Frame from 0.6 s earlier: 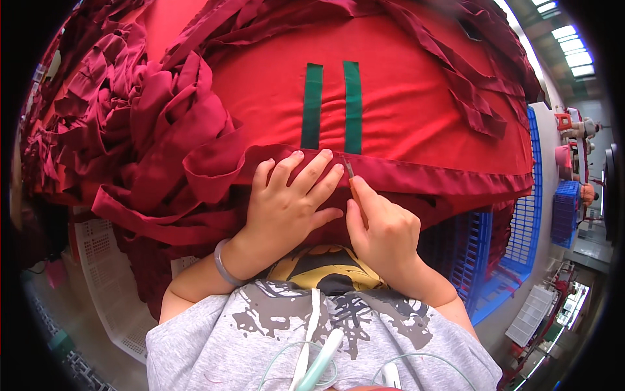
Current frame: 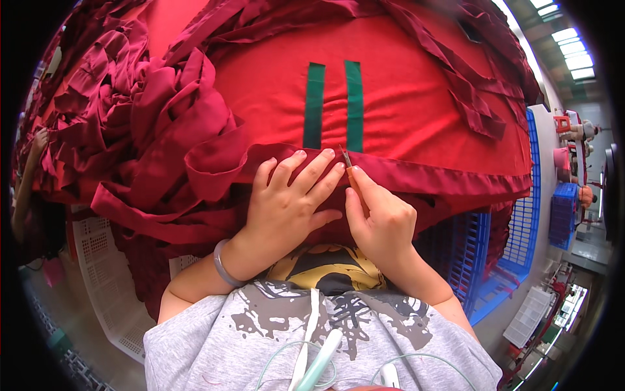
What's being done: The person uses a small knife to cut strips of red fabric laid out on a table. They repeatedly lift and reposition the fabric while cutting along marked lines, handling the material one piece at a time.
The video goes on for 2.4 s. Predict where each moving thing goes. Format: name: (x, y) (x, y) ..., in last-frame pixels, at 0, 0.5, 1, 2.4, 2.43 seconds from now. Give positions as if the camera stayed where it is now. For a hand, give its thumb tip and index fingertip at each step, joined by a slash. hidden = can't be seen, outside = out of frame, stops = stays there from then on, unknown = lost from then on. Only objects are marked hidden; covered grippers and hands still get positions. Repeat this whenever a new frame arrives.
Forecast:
small knife with orange-brown handle: (352, 176) (344, 184) (343, 184) (366, 154) (360, 159)
left hand: (333, 211)/(338, 168) (327, 206)/(328, 164) (321, 205)/(325, 167) stops
right hand: (353, 190)/(356, 168) (348, 203)/(349, 179) (346, 202)/(347, 178) (356, 177)/(361, 150) (359, 176)/(364, 150)

